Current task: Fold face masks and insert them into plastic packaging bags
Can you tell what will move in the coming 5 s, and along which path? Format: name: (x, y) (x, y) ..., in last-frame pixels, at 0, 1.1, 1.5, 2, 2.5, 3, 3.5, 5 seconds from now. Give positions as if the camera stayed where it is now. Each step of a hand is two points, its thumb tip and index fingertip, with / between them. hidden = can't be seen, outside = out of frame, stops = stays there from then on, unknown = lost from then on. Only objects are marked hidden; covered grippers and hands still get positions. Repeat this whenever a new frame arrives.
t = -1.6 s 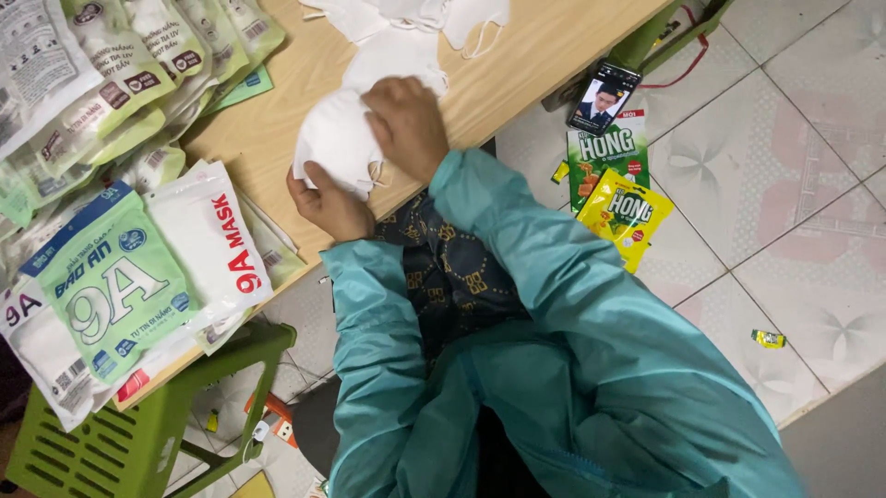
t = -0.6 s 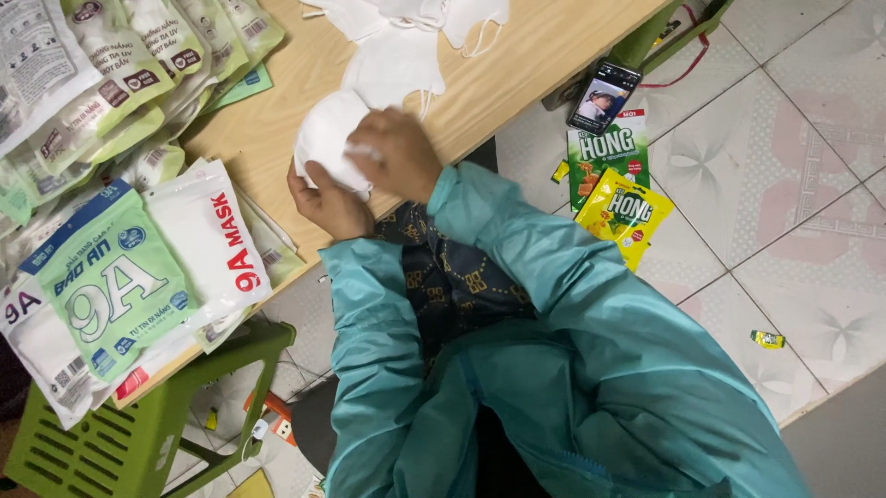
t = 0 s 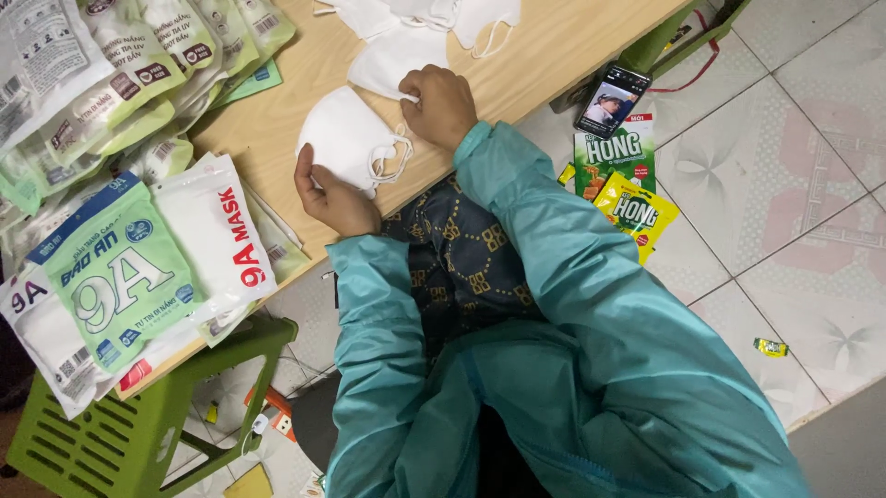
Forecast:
stack of folded white masks: (346, 140) (341, 140) (341, 140) (360, 140) (362, 141) (352, 148) (370, 143) (374, 135)
white face mask: hidden (384, 65) (379, 53) (361, 133) hidden hidden hidden hidden
white face mask: hidden hidden hidden (415, 2) (418, 16) (366, 134) (372, 134) hidden
left hand: (317, 167)/(306, 149) (316, 170)/(307, 153) (308, 164)/(306, 153) (335, 160)/(290, 141) (335, 157)/(326, 143) (343, 150)/(331, 143) (345, 152)/(338, 139) (340, 153)/(337, 146)
right hand: (403, 101)/(402, 92) (394, 113)/(394, 89) (407, 85)/(400, 82) (427, 45)/(418, 35) (420, 50)/(420, 42) (376, 165)/(370, 146) (423, 54)/(424, 51) (397, 58)/(404, 24)

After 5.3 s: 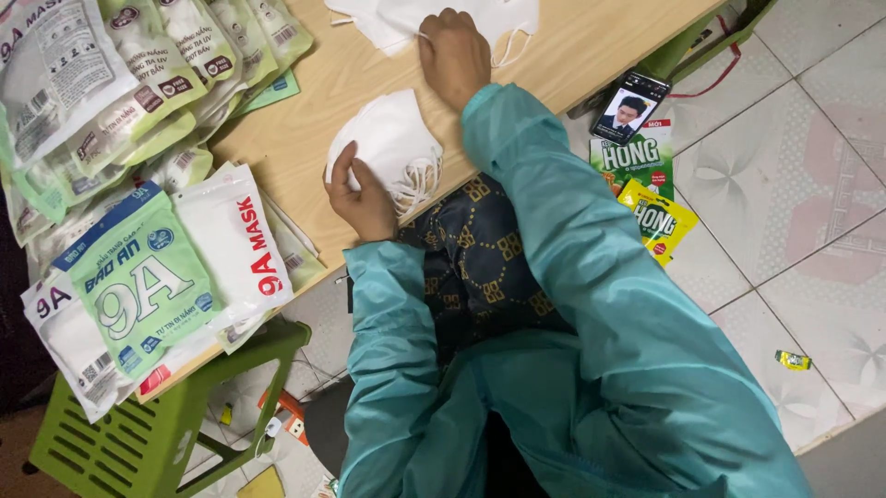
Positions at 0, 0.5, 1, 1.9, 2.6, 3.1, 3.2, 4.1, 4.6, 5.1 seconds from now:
stack of folded white masks: (386, 147) (385, 148) (387, 138) (395, 144) (393, 140) (404, 177) (395, 169) (388, 146) (396, 137) (399, 133)
white face mask: (421, 24) (393, 130) (389, 130) hidden hidden hidden hidden hidden hidden hidden
white face mask: (507, 18) (507, 18) (474, 14) outside hidden hidden hidden hidden hidden hidden
left hand: (354, 164)/(345, 146) (357, 162)/(342, 148) (351, 155)/(344, 143) (368, 158)/(352, 147) (367, 147)/(344, 145) (362, 153)/(345, 146) (340, 154)/(338, 136) (404, 183)/(337, 127) (407, 170)/(374, 145) (423, 150)/(386, 129)
right hand: (422, 41)/(429, 41) (420, 105)/(431, 103) (477, 43)/(467, 31) (490, 13)/(485, 12) (450, 139)/(427, 112) (408, 173)/(399, 142) (413, 163)/(405, 142) (416, 173)/(407, 107) (407, 164)/(409, 96) (409, 155)/(416, 84)

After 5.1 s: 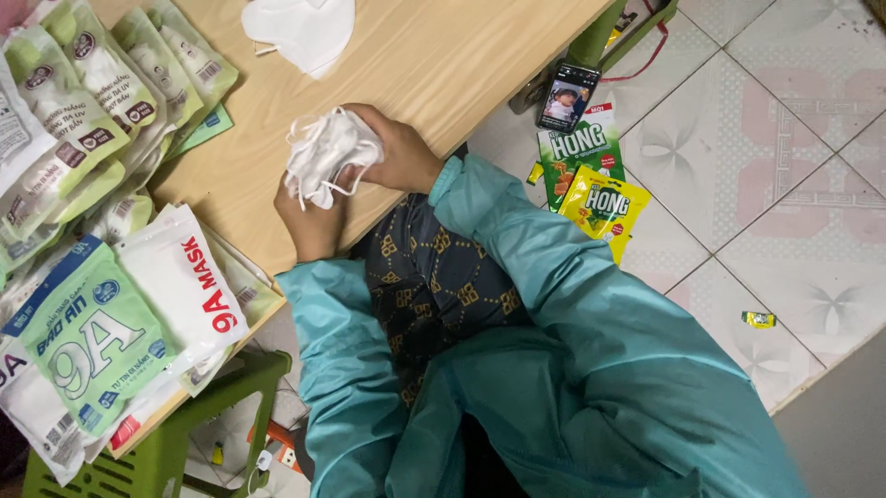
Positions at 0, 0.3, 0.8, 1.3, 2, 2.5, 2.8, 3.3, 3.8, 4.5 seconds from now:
stack of folded white masks: (331, 155) (328, 154) (309, 168) (308, 175) (311, 180) stops
left hand: (358, 168)/(317, 152) (357, 175)/(316, 152) (320, 161)/(268, 158) (280, 166)/(274, 161) stops
right hand: (345, 175)/(338, 104) (344, 179)/(331, 110) (337, 168)/(338, 127) (352, 161)/(342, 134) (351, 169)/(341, 117) (357, 154)/(350, 149) (353, 158)/(341, 127) (355, 167)/(349, 142) (351, 159)/(341, 130) (362, 163)/(355, 139)

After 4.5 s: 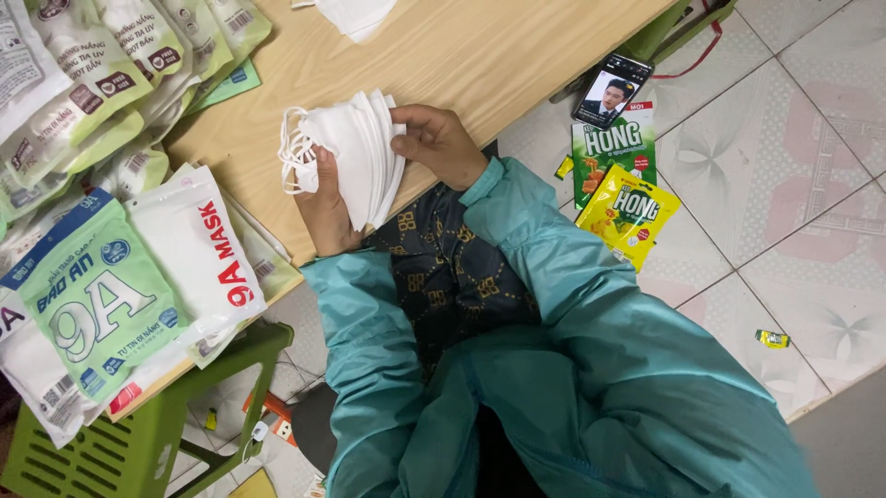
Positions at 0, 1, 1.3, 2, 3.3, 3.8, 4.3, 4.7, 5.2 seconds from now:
stack of folded white masks: (349, 154) (351, 155) (352, 155) (352, 155) (352, 154) (351, 154) (354, 142) (350, 141) (326, 141)
left hand: (318, 145)/(307, 133) (322, 146)/(310, 136) (323, 143)/(313, 135) (323, 143)/(315, 135) (326, 144)/(319, 140) (324, 143)/(317, 140) (345, 153)/(297, 130) (381, 159)/(316, 145) (354, 154)/(327, 142)
right hand: (397, 142)/(392, 116) (392, 139)/(390, 78) (393, 140)/(383, 105) (394, 137)/(382, 103) (395, 128)/(380, 93) (394, 137)/(383, 96) (390, 137)/(388, 82) (399, 136)/(394, 107) (480, 57)/(456, 39)

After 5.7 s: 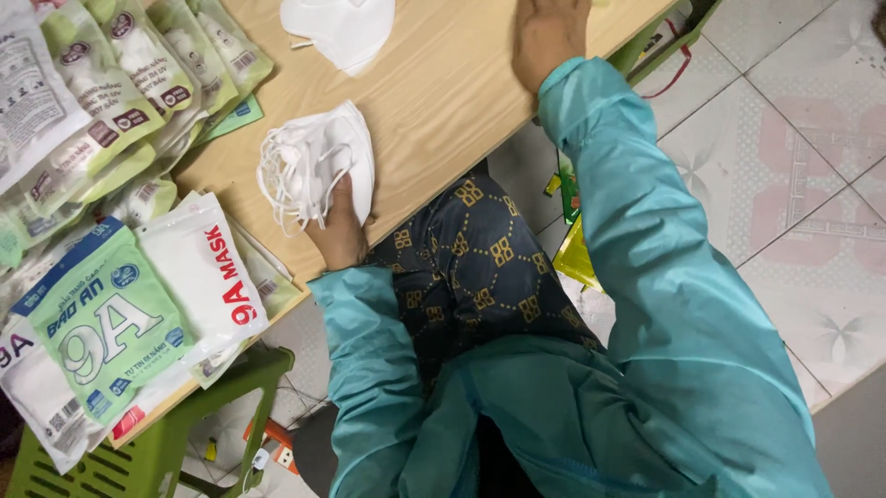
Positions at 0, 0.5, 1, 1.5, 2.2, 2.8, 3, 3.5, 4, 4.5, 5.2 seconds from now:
stack of folded white masks: (318, 166) (283, 183) (440, 95) (455, 72) (452, 72) (381, 144) (375, 150) (388, 152) (391, 147) (384, 144) (352, 197)
light green plastic mask bag: hidden (399, 144) (378, 156) (346, 148) (326, 152) (317, 162) (311, 168) (298, 170) (332, 150) (409, 144) (365, 189)
left hand: (346, 175)/(322, 171) (299, 190)/(308, 194) (428, 212)/(389, 178) (331, 187)/(330, 171) (361, 158)/(349, 120) (371, 156)/(367, 148) (341, 161)/(344, 159) (357, 172)/(354, 163) (394, 168)/(386, 145) (456, 195)/(460, 175) (372, 219)/(342, 207)
right hand: (522, 23)/outside (372, 175)/(362, 142) (459, 99)/(470, 69) (470, 70)/(484, 45) (467, 69)/(480, 46) (391, 138)/(394, 117) (398, 142)/(399, 112) (375, 166)/(398, 119) (393, 153)/(410, 134) (410, 173)/(407, 174) (403, 217)/(388, 203)

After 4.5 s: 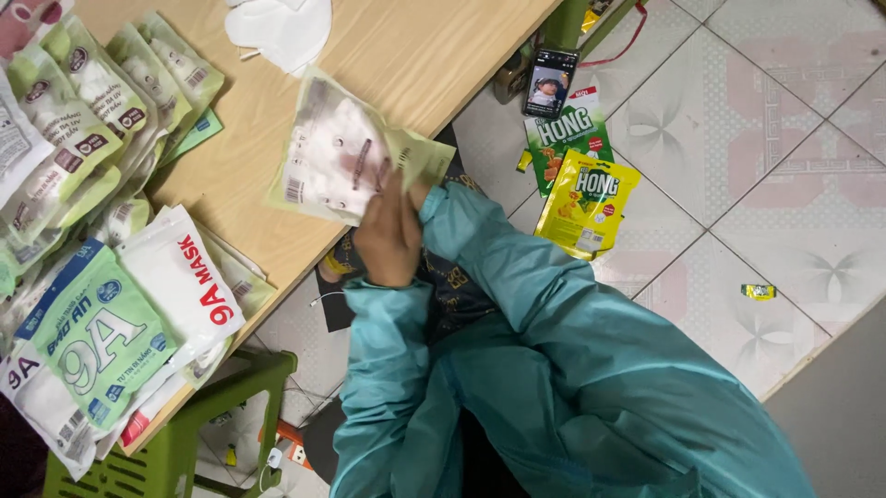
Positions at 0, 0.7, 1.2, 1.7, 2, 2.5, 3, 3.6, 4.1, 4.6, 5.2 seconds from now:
stack of folded white masks: (336, 155) (310, 211) (70, 345) (71, 336) stops
light green plastic mask bag: (356, 152) (320, 202) (79, 324) stops
loose pile of white masks: (280, 28) (280, 28) (280, 28) (280, 28) (266, 21) outside (343, 43) (338, 33) (344, 28) (381, 21) (381, 21)
white face mask: hidden hidden hidden hidden hidden hidden hidden (298, 39) (312, 43) (303, 43) (316, 57)
left hand: (403, 196)/(403, 176) (326, 230)/(300, 223) (95, 349)/(112, 328) (233, 198)/(241, 180) (261, 129)/(258, 126) (266, 146)/(268, 140) (256, 150)/(259, 145) (252, 139)/(238, 142) (273, 153)/(260, 149) (268, 152)/(263, 142) (240, 147)/(268, 136)
right hand: (364, 180)/(362, 181) (360, 224)/(345, 213) (352, 217)/(340, 205) (337, 132)/(332, 119) (285, 43)/outside (289, 20)/outside (436, 13)/outside (317, 59)/(321, 48) (326, 65)/(334, 45) (337, 52)/(336, 40) (356, 56)/(349, 50)

